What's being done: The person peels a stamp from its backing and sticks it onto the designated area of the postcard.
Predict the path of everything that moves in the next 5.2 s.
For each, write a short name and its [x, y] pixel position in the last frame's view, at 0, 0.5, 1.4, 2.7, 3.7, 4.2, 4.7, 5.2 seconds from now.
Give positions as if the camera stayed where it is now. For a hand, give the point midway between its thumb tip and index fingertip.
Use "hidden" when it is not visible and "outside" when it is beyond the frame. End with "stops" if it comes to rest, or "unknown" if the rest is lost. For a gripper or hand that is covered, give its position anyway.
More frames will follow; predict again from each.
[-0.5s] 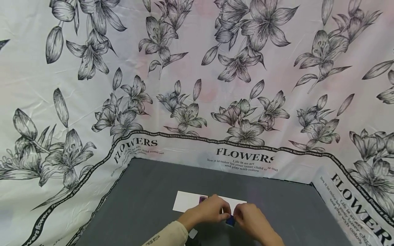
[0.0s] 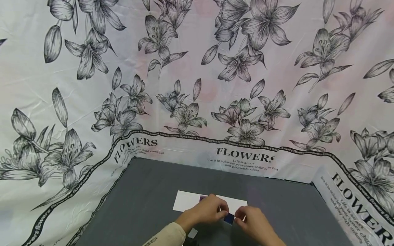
blue postage stamp: [229, 219] [229, 215] [228, 216] [229, 214] [226, 210] stops
white stamp backing paper: hidden hidden hidden [230, 214] [231, 233] [231, 241] stops
right hand: [238, 219] [236, 216] [231, 214] [235, 215] [239, 230] [238, 239] [237, 228] [230, 214]

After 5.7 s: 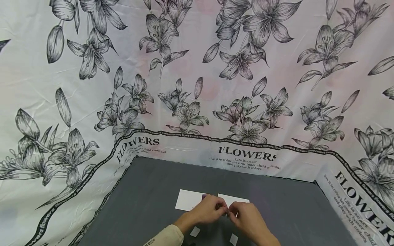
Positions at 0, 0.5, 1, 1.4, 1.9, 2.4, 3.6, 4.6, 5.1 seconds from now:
blue postage stamp: [227, 213] [229, 211] [234, 203] [241, 197] [246, 197] [246, 202] stops
left hand: [230, 209] [229, 205] [234, 199] [240, 193] [245, 193] [246, 198] [245, 200] stops
right hand: [232, 212] [235, 209] [240, 201] [246, 195] [251, 195] [253, 201] [253, 203] stops

